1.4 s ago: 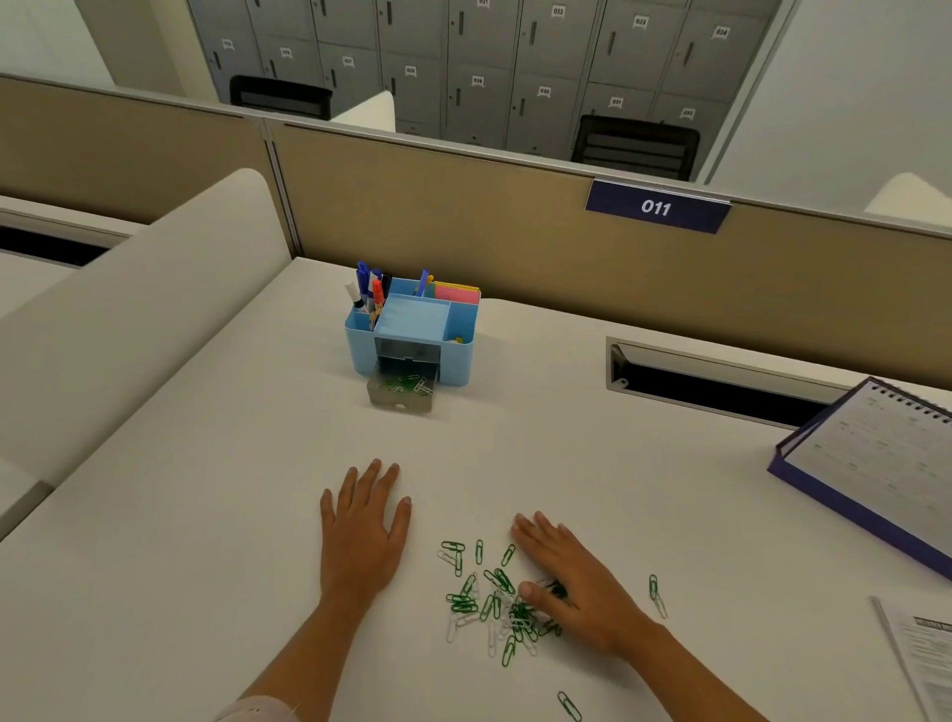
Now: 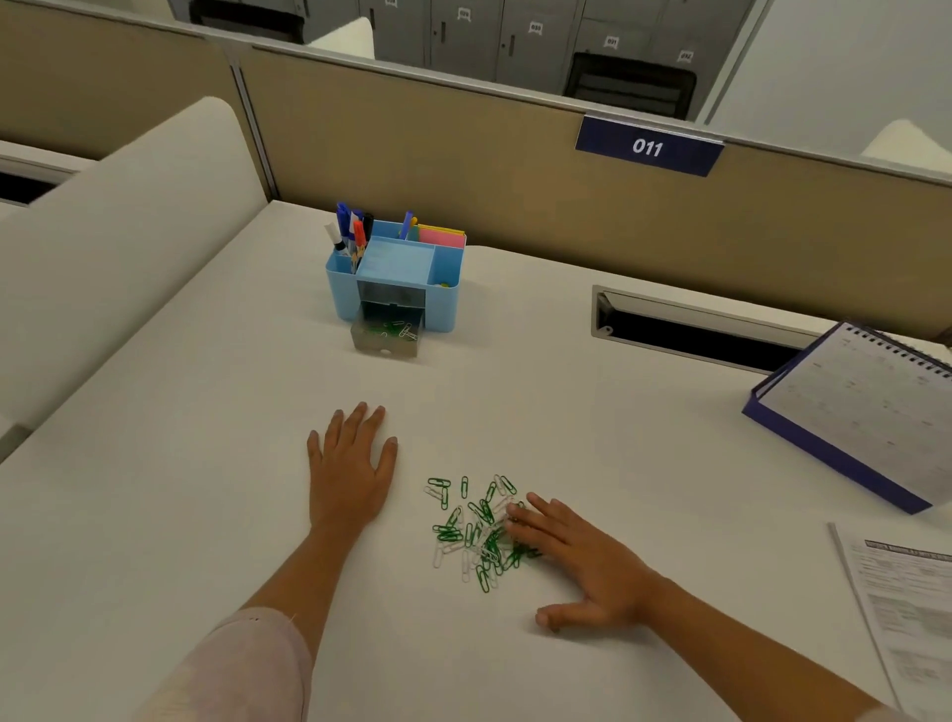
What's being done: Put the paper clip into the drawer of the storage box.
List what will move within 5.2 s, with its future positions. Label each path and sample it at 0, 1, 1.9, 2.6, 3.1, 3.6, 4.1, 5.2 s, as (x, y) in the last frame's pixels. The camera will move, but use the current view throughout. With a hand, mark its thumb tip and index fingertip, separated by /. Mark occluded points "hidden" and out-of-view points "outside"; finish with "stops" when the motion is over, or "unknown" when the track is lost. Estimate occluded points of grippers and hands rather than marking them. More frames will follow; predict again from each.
pile of green and silver paper clips: (482, 536) (453, 525) (471, 519) (448, 496) (491, 514) (491, 514) (491, 514) (498, 498)
bunch of green and silver paper clips: hidden hidden (470, 519) (442, 495) (450, 471) (415, 384) (383, 303) (388, 326)
left hand: (388, 442)/(378, 411) (388, 441)/(378, 411) (387, 441)/(378, 410) (372, 449)/(361, 414) (358, 444)/(343, 409) stops
right hand: (529, 608)/(509, 513) (440, 558)/(432, 469) (468, 557)/(442, 501) (456, 487)/(436, 487) (466, 462)/(438, 460) (407, 386)/(403, 374) (381, 306)/(384, 296) (391, 543)/(370, 504)

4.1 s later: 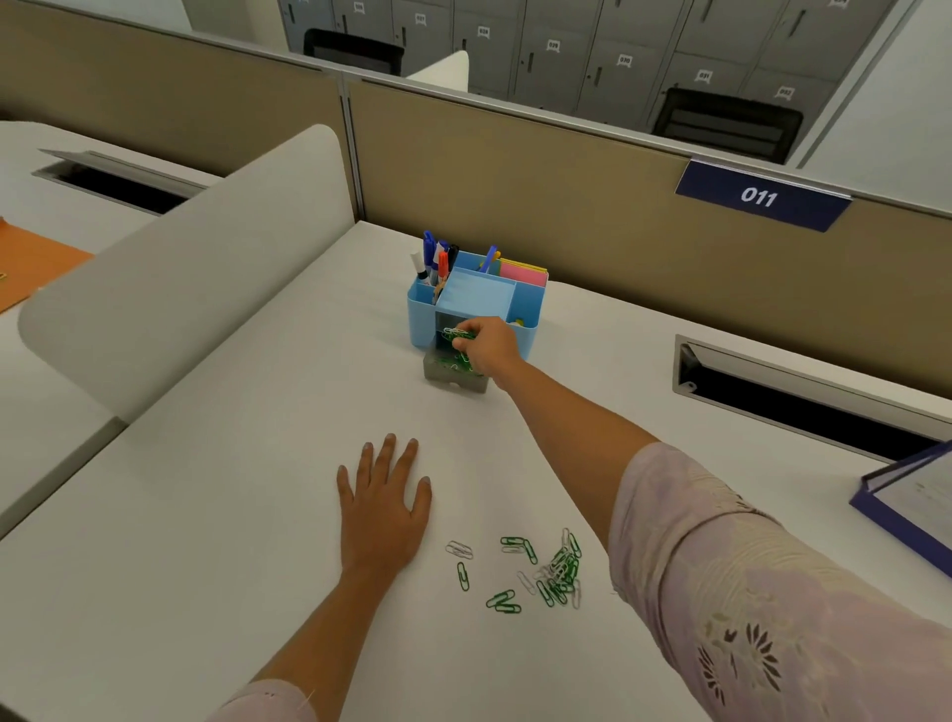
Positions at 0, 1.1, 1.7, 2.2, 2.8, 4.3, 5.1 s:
pile of green and silver paper clips: (547, 573) (557, 560) (528, 549) (501, 549) (493, 531) (497, 534) (492, 543)
bunch of green and silver paper clips: (458, 336) (463, 362) hidden hidden hidden hidden hidden
right hand: (457, 340)/(460, 328) (446, 599)/(428, 550) (524, 556)/(527, 501) (475, 564)/(502, 499) (478, 520)/(473, 518) (497, 527)/(483, 521) (513, 524)/(491, 516)

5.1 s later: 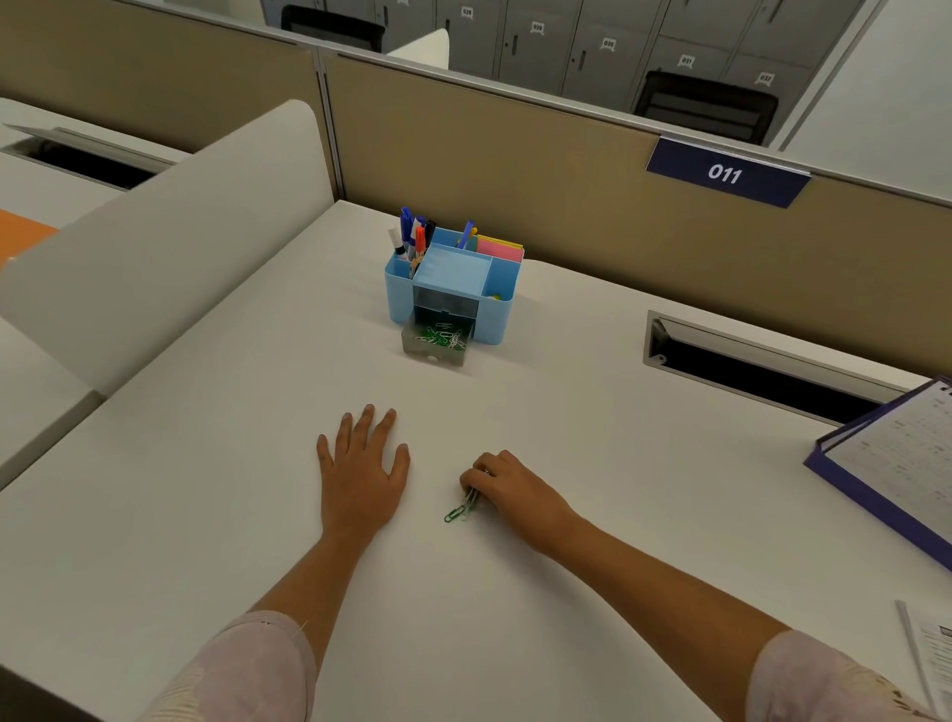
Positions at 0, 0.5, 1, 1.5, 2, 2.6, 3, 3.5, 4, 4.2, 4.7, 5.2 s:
bunch of green and silver paper clips: (473, 493) (480, 476) (468, 390) (448, 310) (436, 335) hidden hidden hidden hidden hidden hidden hidden
right hand: (487, 486)/(467, 479) (496, 470)/(474, 471) (462, 389)/(455, 385) (442, 310)/(442, 305) (457, 318)/(444, 303) (493, 470)/(499, 437) (461, 524)/(503, 464) (433, 519)/(438, 469) (467, 499)/(448, 479) (480, 511)/(453, 484) (485, 492)/(470, 486) (480, 489)/(466, 478)

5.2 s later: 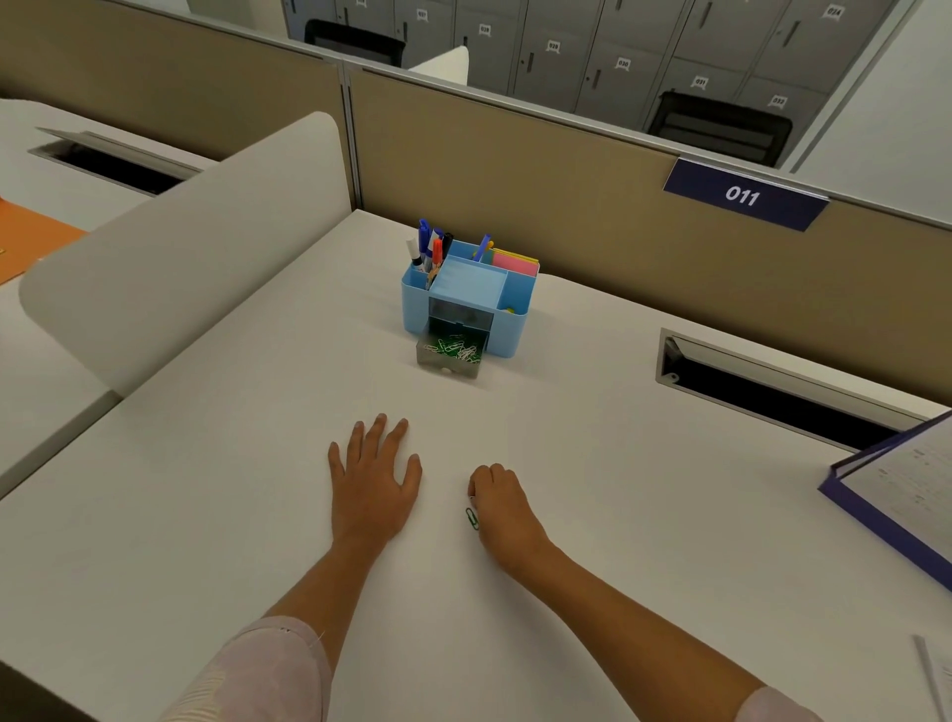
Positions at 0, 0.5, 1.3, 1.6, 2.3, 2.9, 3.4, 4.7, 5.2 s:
pile of green and silver paper clips: (476, 503) (497, 431) (467, 340) hidden hidden hidden hidden hidden hidden
few green paper clips: hidden (500, 526) (500, 526) (500, 526) (500, 526) (473, 520) (465, 517) (464, 556) (441, 548)
right hand: (490, 503)/(477, 492) (490, 438)/(490, 442) (462, 318)/(476, 323) (460, 380)/(457, 368) (500, 563)/(511, 486) (472, 542)/(472, 463) (472, 507)/(463, 498) (482, 535)/(463, 535) (449, 544)/(450, 546)

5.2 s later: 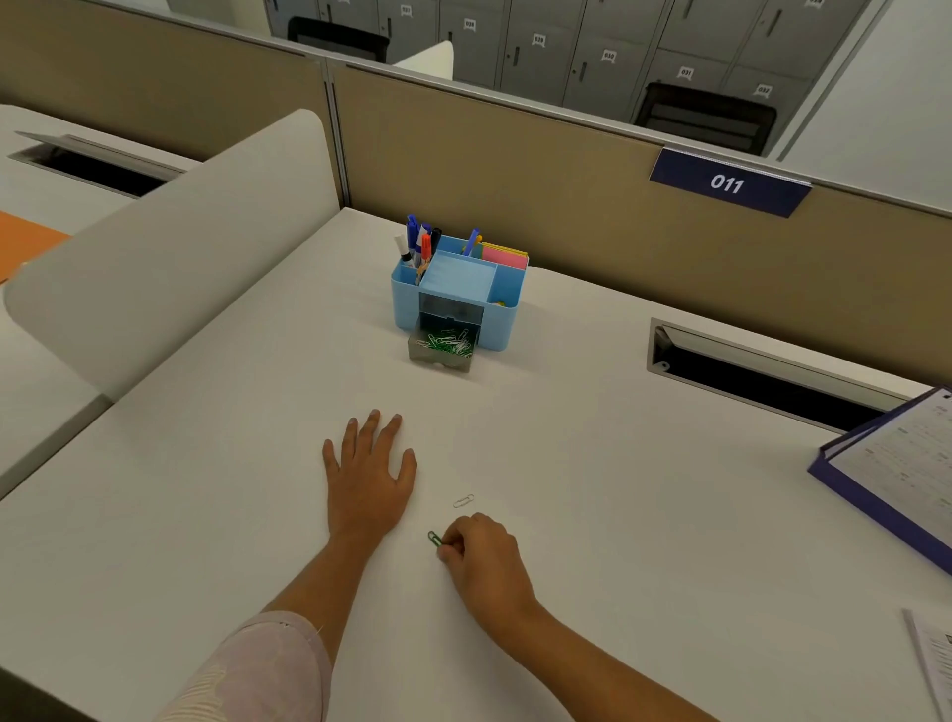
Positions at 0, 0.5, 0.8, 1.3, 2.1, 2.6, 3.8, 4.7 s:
small translucent grey drawer: (442, 347) (442, 347) (442, 347) (442, 347) (442, 347) (442, 347) (442, 347) (447, 328)
few green paper clips: (437, 540) (445, 519) (473, 438) (460, 341) hidden hidden hidden hidden
silver paper clip: (464, 500) (464, 500) (464, 500) (464, 500) (464, 492) (466, 499) (461, 324) hidden
right hand: (445, 536)/(446, 538) (464, 510)/(459, 520) (484, 441)/(482, 449) (472, 336)/(469, 345) (462, 490)/(459, 478) (470, 500)/(468, 500) (466, 327)/(467, 317) (433, 370)/(430, 342)

